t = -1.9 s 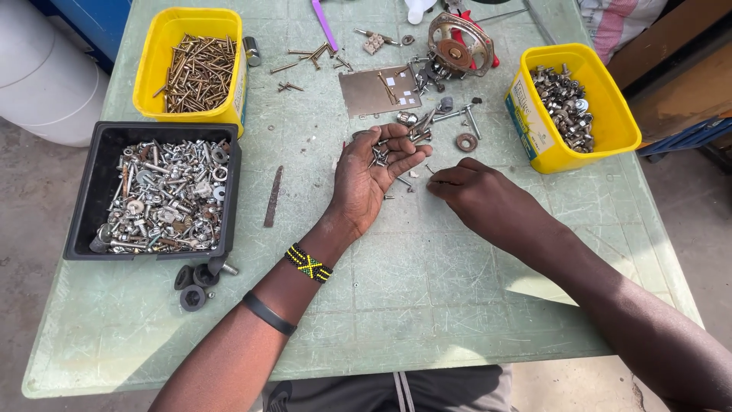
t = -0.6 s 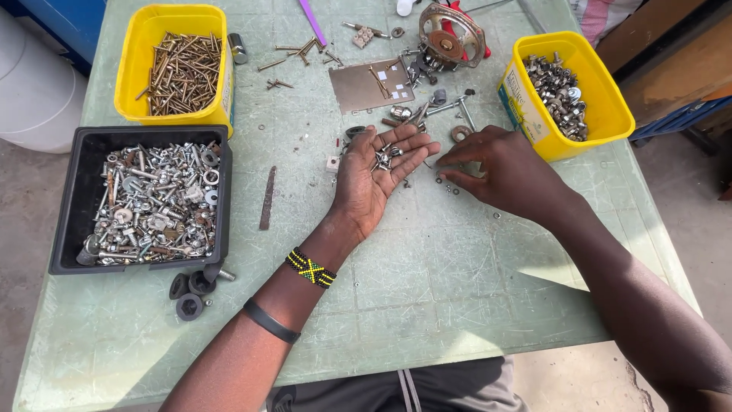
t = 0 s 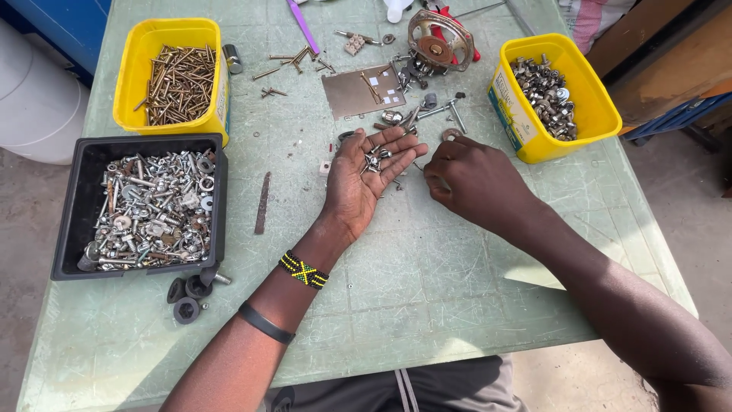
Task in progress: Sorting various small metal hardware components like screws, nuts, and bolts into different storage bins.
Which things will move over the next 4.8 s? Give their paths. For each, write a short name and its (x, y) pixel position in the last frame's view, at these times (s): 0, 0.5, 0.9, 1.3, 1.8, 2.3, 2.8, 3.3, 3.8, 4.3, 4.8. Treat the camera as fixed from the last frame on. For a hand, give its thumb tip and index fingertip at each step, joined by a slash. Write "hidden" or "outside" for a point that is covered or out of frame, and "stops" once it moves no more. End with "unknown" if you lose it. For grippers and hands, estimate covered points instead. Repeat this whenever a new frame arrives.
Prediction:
handful of small silver screws: (375, 159) (372, 159) (367, 156) (363, 151) (360, 144) hidden hidden hidden hidden hidden hidden
small thin screw: hidden hidden hidden hidden (372, 120) (126, 162) hidden hidden hidden hidden hidden
left hand: (364, 131)/(401, 131) (361, 130)/(398, 130) (360, 129)/(393, 126) (355, 123)/(388, 125) (361, 126)/(366, 104) (338, 117)/(343, 103) (326, 122)/(323, 123) (302, 94)/(339, 124) (300, 93)/(339, 119) (319, 133)/(328, 115) (314, 94)/(340, 123)
right hand: (432, 181)/(428, 177) (433, 188)/(434, 183) (430, 191)/(435, 185) (431, 195)/(433, 183) (386, 102)/(388, 100) (135, 163)/(122, 152) (23, 165)/(23, 156) (265, 76)/(255, 69) (320, 105)/(306, 99) (186, 98)/(192, 110) (297, 102)/(290, 95)

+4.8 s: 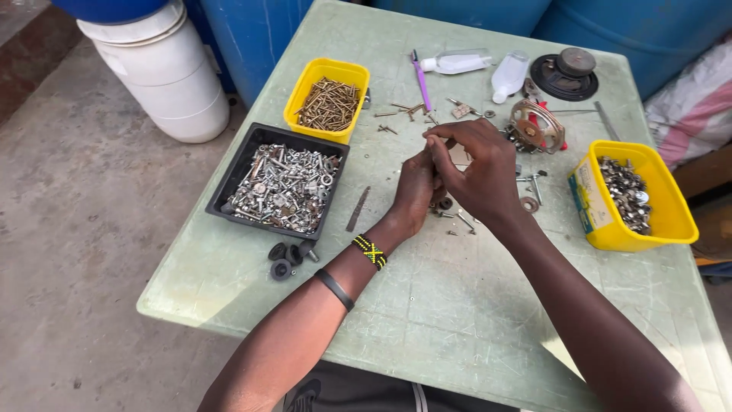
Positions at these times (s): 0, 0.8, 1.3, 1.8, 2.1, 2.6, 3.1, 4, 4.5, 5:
left hand: (431, 140)/(444, 166) (442, 159)/(456, 191) (434, 153)/(446, 174) (455, 150)/(473, 186) (438, 143)/(452, 168) (447, 146)/(459, 165) (417, 164)/(430, 147) (424, 144)/(431, 145) (412, 146)/(430, 142) (427, 159)/(443, 138)
right hand: (429, 139)/(426, 133) (455, 175)/(451, 161) (451, 131)/(441, 117) (324, 173)/(310, 160) (403, 143)/(401, 138) (453, 171)/(450, 143) (458, 145)/(469, 142) (355, 160)/(344, 141) (431, 163)/(420, 148) (439, 158)/(432, 150)

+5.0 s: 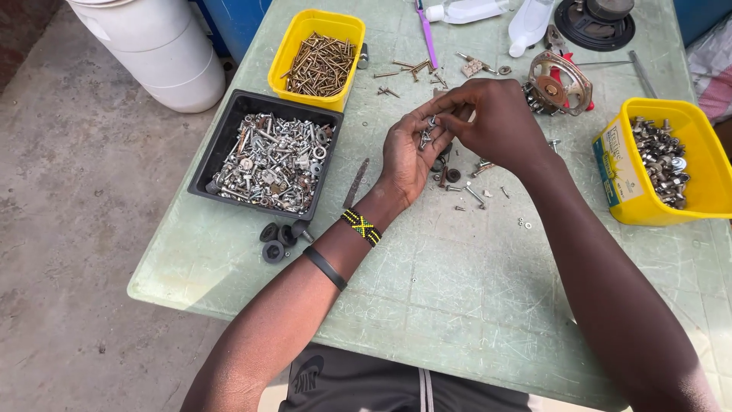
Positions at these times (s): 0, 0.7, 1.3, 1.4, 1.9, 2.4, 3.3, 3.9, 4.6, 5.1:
short silver screw: (432, 121) (328, 190) hidden hidden hidden hidden hidden hidden hidden hidden
left hand: (425, 121)/(444, 96) (441, 125)/(450, 120) (446, 119)/(450, 110) (445, 128)/(455, 98) (429, 118)/(441, 93) (409, 98)/(437, 91) (410, 99)/(450, 99) (440, 116)/(450, 97) (439, 112)/(454, 113) (436, 102)/(460, 106)
right hand: (438, 120)/(430, 111) (332, 200)/(325, 191) (397, 144)/(391, 137) (425, 129)/(415, 119) (445, 123)/(437, 109) (375, 132)/(380, 136) (452, 123)/(443, 107) (399, 116)/(398, 107) (356, 131)/(341, 123) (443, 125)/(442, 111)

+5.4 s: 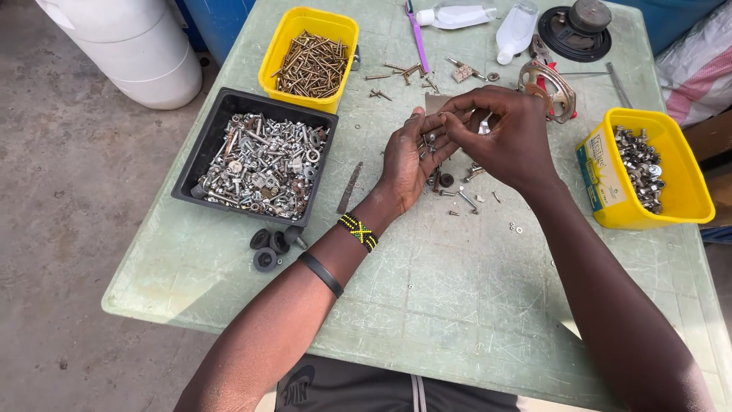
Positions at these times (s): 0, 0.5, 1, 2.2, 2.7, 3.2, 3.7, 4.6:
round-headed silver screw: hidden hidden (417, 154) hidden (419, 158) (398, 158) hidden hidden
left hand: (420, 110)/(446, 112) (415, 113)/(426, 102) (401, 99)/(449, 95) (408, 111)/(438, 107) (405, 104)/(447, 104) (416, 111)/(451, 107) (428, 113)/(452, 96) (428, 120)/(440, 90)
right hand: (443, 119)/(442, 110) (323, 120)/(314, 114) (440, 152)/(427, 131) (366, 146)/(349, 119) (421, 165)/(421, 152) (403, 160)/(405, 148) (362, 115)/(363, 112) (408, 137)/(401, 127)

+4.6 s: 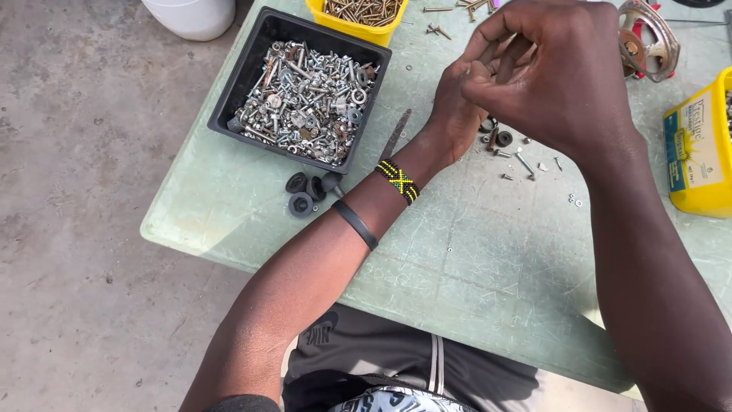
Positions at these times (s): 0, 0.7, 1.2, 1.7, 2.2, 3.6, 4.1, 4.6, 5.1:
handful of small silver screws: hidden hidden (473, 80) hidden hidden hidden (494, 83) hidden hidden
left hand: (498, 61)/(517, 23) (505, 72)/(514, 32) (470, 36)/(510, 24) (471, 76)/(511, 40) (494, 60)/(516, 39) (491, 67)/(497, 47) (489, 57)/(501, 33) (496, 63)/(498, 23) (504, 66)/(514, 30)
right hand: (478, 75)/(473, 61) (534, 59)/(516, 47) (477, 90)/(480, 74) (416, 127)/(407, 117) (416, 86)/(402, 75) (356, 101)/(354, 95) (516, 67)/(520, 52) (518, 80)/(516, 78) (355, 154)/(345, 134)

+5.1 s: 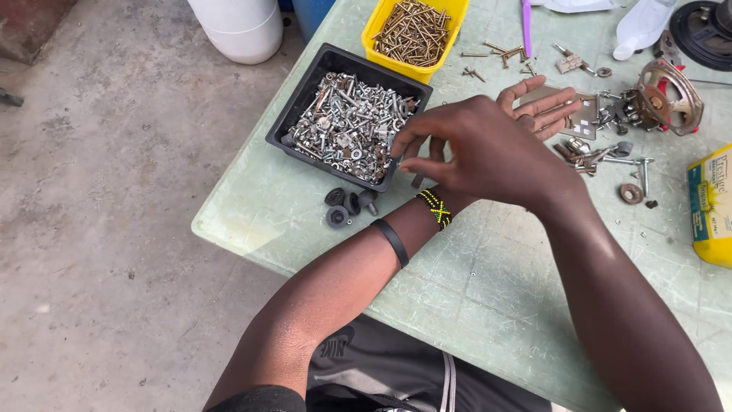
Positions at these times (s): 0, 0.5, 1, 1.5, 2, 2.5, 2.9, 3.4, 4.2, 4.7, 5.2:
left hand: (537, 108)/(547, 78) (532, 93)/(532, 95) (513, 81)/(552, 65) (566, 131)/(576, 116) (526, 153)/(520, 155) (496, 114)/(535, 113) (552, 168)/(584, 152) (536, 170)/(575, 158) (474, 112)/(492, 73) (515, 53)/(512, 39) (490, 59)/(499, 60)
right hand: (400, 174)/(393, 155) (444, 116)/(436, 98) (528, 121)/(525, 109) (576, 68)/(574, 72) (444, 85)/(426, 45) (625, 199)/(642, 147) (598, 211)/(628, 159) (594, 214)/(602, 169) stops

